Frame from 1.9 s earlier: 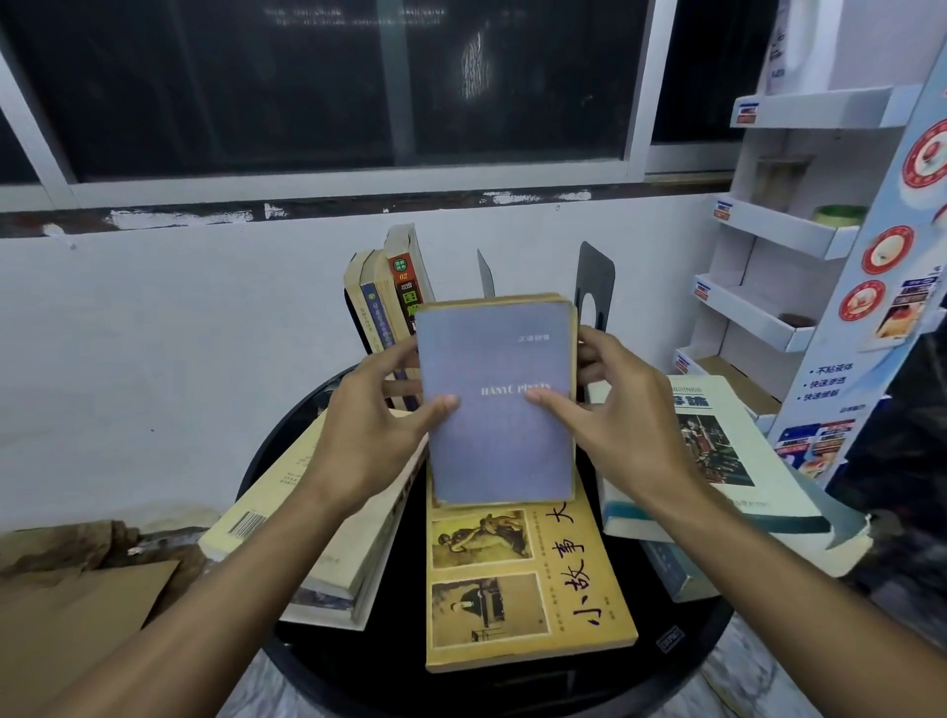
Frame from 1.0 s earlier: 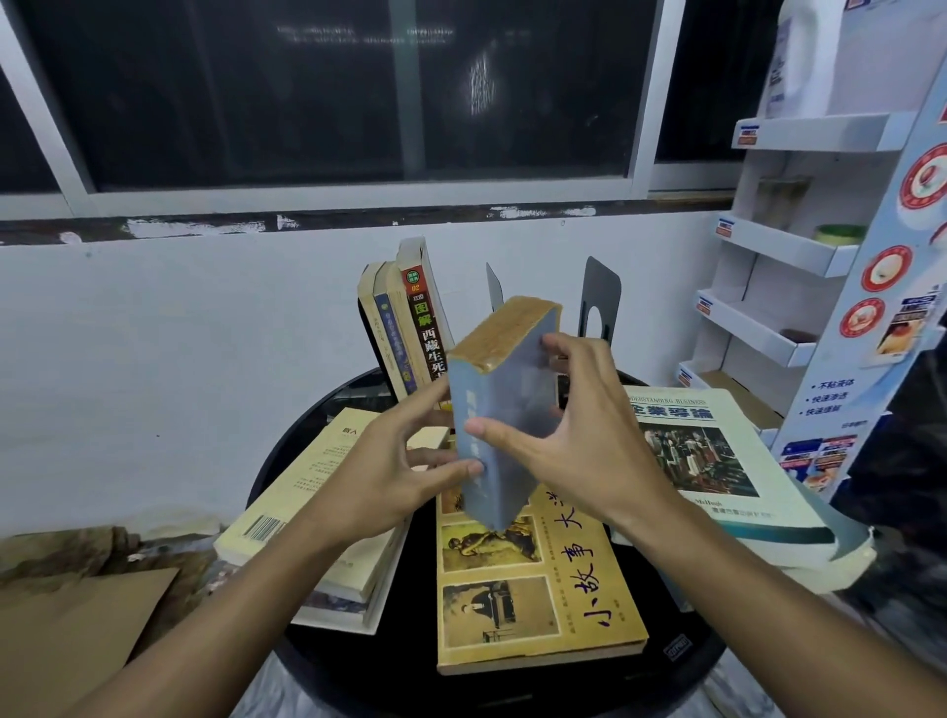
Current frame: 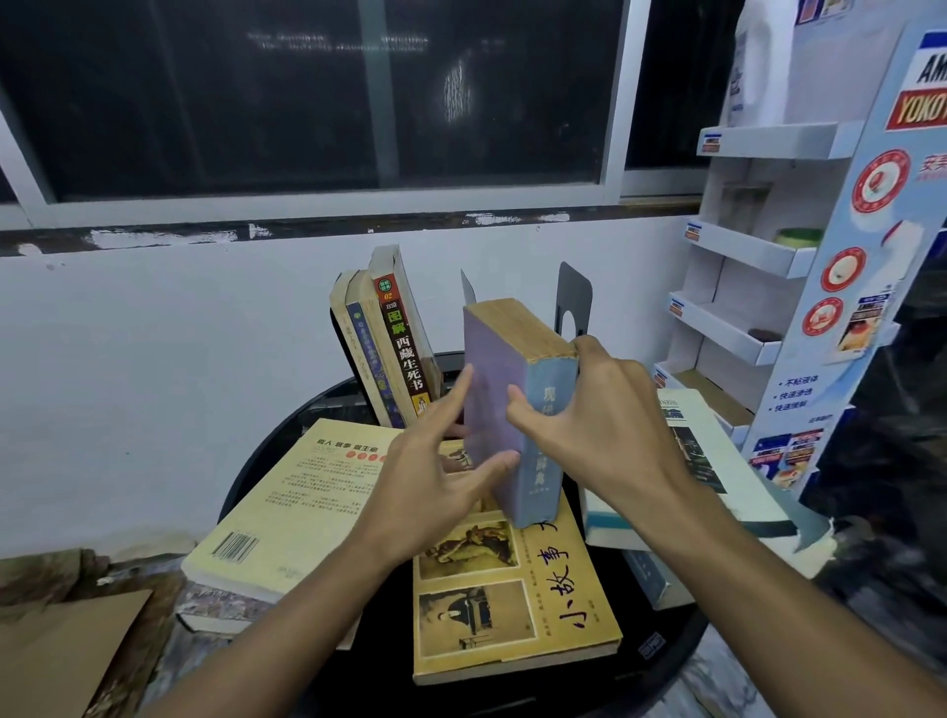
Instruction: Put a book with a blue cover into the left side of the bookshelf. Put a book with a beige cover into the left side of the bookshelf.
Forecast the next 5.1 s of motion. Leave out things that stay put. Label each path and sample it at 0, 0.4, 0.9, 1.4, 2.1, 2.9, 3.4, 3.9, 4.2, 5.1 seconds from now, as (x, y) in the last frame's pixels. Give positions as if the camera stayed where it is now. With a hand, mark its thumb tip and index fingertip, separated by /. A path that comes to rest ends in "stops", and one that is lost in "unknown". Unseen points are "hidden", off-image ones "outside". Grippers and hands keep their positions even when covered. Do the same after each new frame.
thick blue dictionary: (518, 407) (510, 391) (461, 339) (438, 324) (429, 341) (425, 350) (426, 353) (401, 346) stops
beige paperback book: (303, 506) (303, 506) (303, 506) (303, 506) (303, 506) (303, 506) (303, 506) (303, 506) (271, 499) (290, 494)
left hand: (518, 457)/(470, 356) (418, 386)/(392, 316) (406, 337)/(380, 258) (404, 326)/(383, 262) (407, 323)/(385, 260) (407, 323)/(385, 261) (403, 325)/(387, 263) (330, 429)/(325, 396) (294, 493)/(292, 485) (307, 471)/(302, 453)
right hand: (513, 382)/(566, 367) (513, 356)/(559, 344) (467, 302)/(509, 300) (447, 299)/(488, 295) (425, 321)/(461, 311) (430, 334)/(448, 310) (436, 340)/(459, 320) (393, 455)/(419, 444) (361, 499)/(383, 472) (370, 451)/(390, 458)

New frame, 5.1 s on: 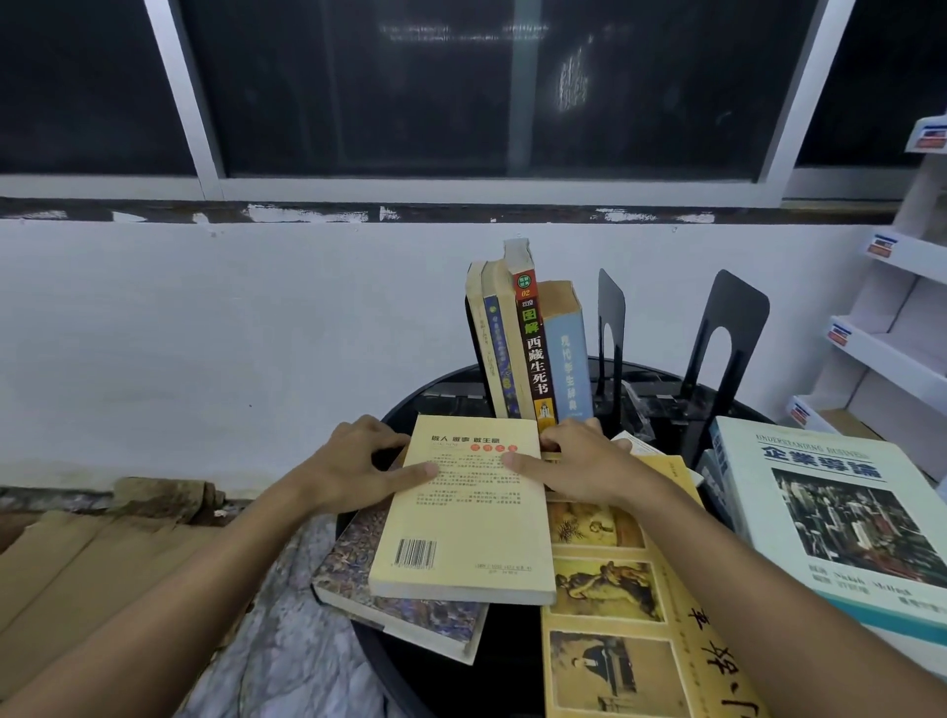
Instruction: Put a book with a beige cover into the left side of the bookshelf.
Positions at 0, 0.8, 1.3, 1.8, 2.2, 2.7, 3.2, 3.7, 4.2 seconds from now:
beige paperback book: (468, 506) (469, 474) (483, 407) (504, 414) (614, 395) (687, 394) (680, 375) (647, 358) (619, 345)
left hand: (441, 466)/(425, 442) (425, 425)/(425, 388) (419, 367)/(417, 314) (431, 368)/(433, 306) (490, 351)/(480, 287) (567, 330)/(572, 275) (569, 344)/(576, 304) stops
right hand: (498, 454)/(513, 463) (504, 427)/(528, 387) (522, 386)/(558, 326) (554, 371)/(578, 340) (644, 338)/(684, 313) (701, 329)/(756, 320) (687, 312)/(734, 302) (650, 299)/(685, 286) (619, 305)/(652, 296)

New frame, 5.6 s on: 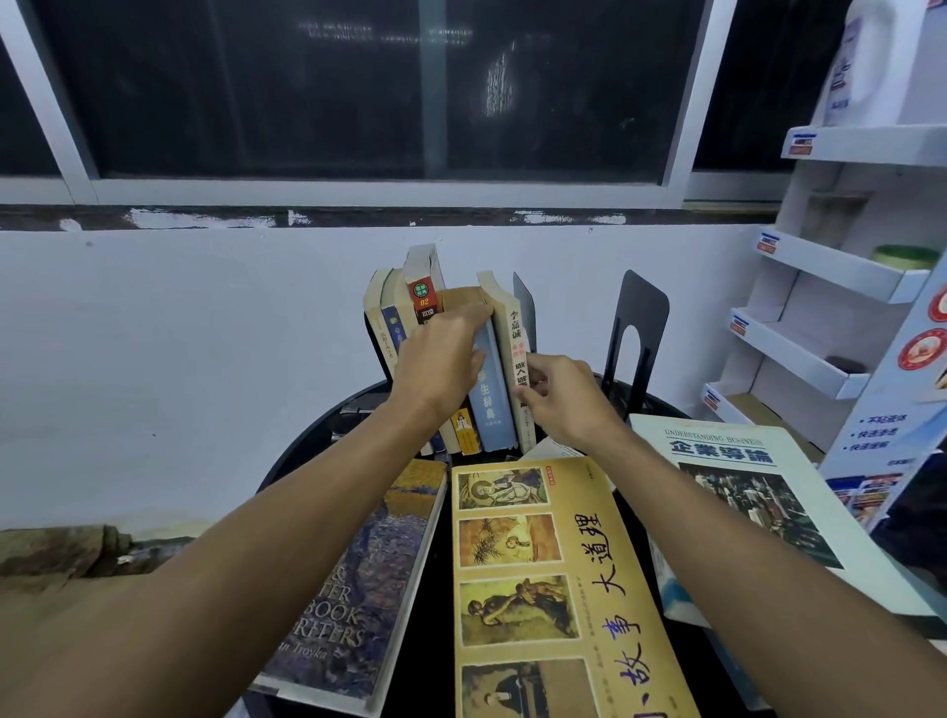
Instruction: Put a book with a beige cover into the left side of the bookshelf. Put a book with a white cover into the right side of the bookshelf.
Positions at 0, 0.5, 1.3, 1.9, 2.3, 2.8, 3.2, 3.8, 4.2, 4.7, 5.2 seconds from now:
white Understanding Business book: (755, 511) (755, 511) (755, 511) (755, 511) (791, 528) (774, 526) (770, 524) (816, 435) (824, 409) (812, 414) (747, 382)
left hand: (478, 347)/(485, 312) (478, 346)/(486, 308) (534, 339)/(526, 299) (663, 460)/(623, 436) (697, 482)/(662, 482) (690, 468)/(664, 460) (679, 469)/(657, 449) (688, 396)/(669, 321) (692, 369)/(701, 286) (682, 361)/(683, 282) (567, 341)/(557, 269)
right hand: (516, 385)/(509, 379) (513, 386)/(506, 355) (569, 364)/(572, 332) (777, 470)/(813, 475) (792, 485)/(839, 522) (795, 478)/(816, 489) (784, 462)/(772, 461) (865, 387)/(871, 336) (871, 391)/(904, 330) (883, 349)/(892, 328) (768, 296)/(803, 299)

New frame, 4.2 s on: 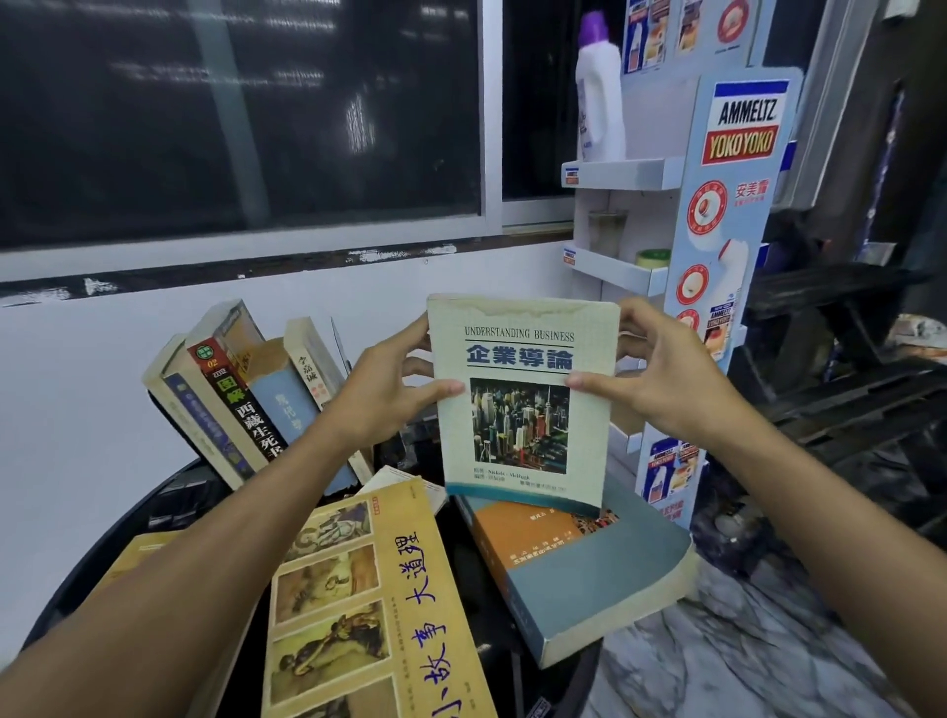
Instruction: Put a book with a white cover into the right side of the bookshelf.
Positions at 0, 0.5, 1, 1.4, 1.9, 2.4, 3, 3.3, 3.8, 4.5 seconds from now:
white Understanding Business book: (522, 403) (518, 408) (460, 393) (400, 372) (371, 361) (362, 374) (344, 377) (340, 379) (337, 378) (333, 382)
left hand: (461, 384)/(457, 312) (456, 378)/(447, 310) (363, 376)/(344, 312) (331, 393)/(306, 321) (320, 391)/(303, 351) (320, 393)/(298, 363) (322, 393)/(300, 361) (322, 391)/(300, 357) (321, 393)/(302, 351) (312, 403)/(291, 352)
right hand: (572, 379)/(588, 328) (570, 345)/(582, 327) (488, 316)/(521, 313) (424, 298)/(460, 303) (396, 304)/(425, 306) (384, 324)/(406, 331) (349, 366)/(380, 362) (350, 406)/(372, 387) (354, 401)/(365, 386) (364, 414)/(386, 391)

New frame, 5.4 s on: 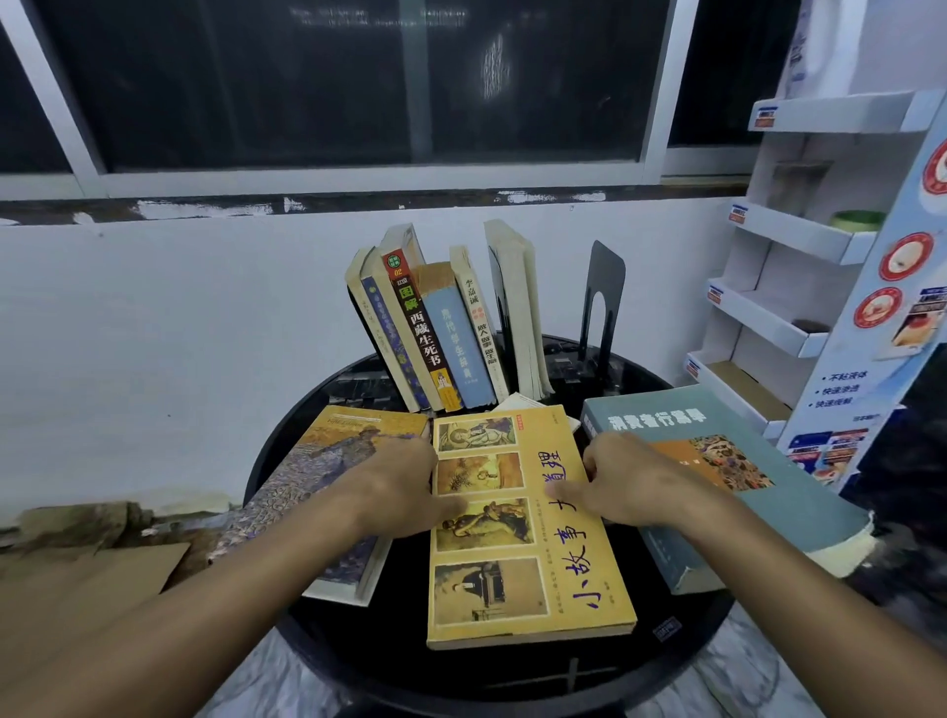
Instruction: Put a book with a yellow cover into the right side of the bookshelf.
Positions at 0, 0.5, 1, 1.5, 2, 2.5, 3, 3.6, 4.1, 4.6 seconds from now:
yellow book with four pictures: (521, 521) (527, 514) (517, 389) (504, 368) (500, 374) (539, 382) (567, 376) (603, 343) (598, 313) (579, 289)
left hand: (469, 502)/(439, 495) (470, 499)/(453, 489) (458, 404)/(442, 357) (451, 392)/(442, 342) (467, 433)/(474, 355) (551, 446)/(523, 330) (590, 443)/(554, 319) (547, 323)/(524, 240) (550, 286)/(542, 218) (530, 270)/(518, 231)
right hand: (548, 483)/(574, 495) (550, 482)/(568, 483) (556, 398)/(582, 363) (546, 379)/(585, 337) (472, 363)/(523, 282) (530, 328)/(551, 299) (568, 301)/(593, 308) (615, 258)/(648, 258) (602, 237)/(635, 237) (584, 223)/(613, 222)

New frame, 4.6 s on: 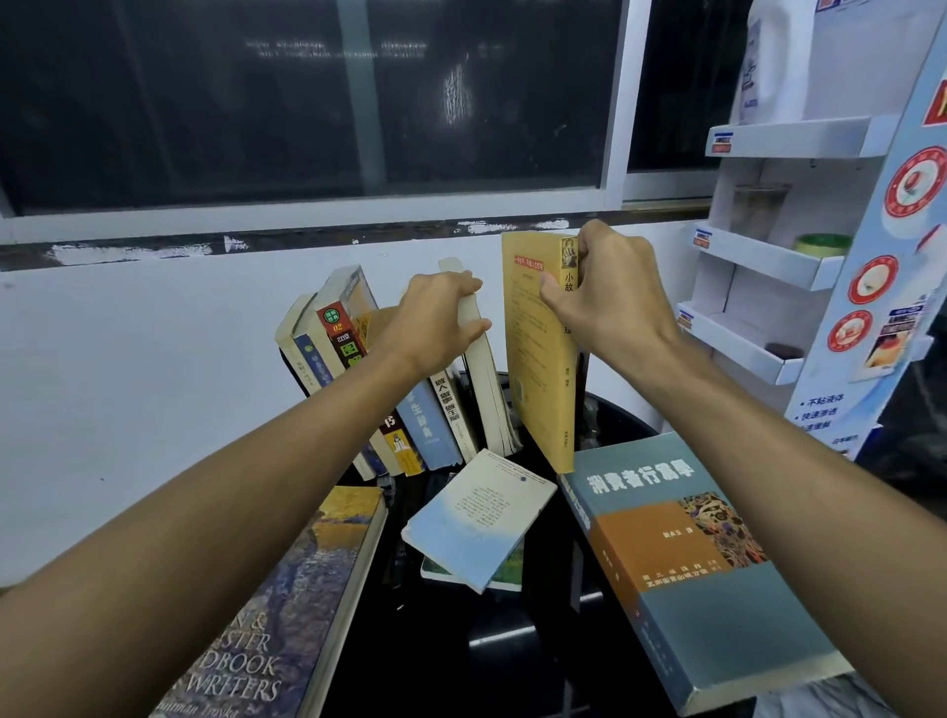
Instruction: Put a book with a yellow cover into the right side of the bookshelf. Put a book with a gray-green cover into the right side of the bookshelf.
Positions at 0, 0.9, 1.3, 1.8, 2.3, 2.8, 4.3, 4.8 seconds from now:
yellow book with four pictures: (543, 345) (489, 342) (489, 348) (488, 348) (498, 352) (595, 359) stops
gray-green book with orange band: (692, 555) (692, 555) (692, 555) (692, 555) (692, 555) (692, 555) (673, 555) (675, 556)
left hand: (489, 318)/(474, 275) (489, 321)/(473, 300) (490, 317)/(472, 284) (496, 319)/(482, 297) (499, 318)/(479, 306) (573, 386)/(551, 334) (618, 495)/(599, 485) (630, 496)/(594, 503)
right hand: (546, 268)/(577, 266) (506, 296)/(532, 293) (498, 296)/(520, 297) (503, 326)/(501, 303) (506, 332)/(505, 306) (600, 401)/(604, 376) (728, 521)/(751, 544) (723, 516)/(720, 516)

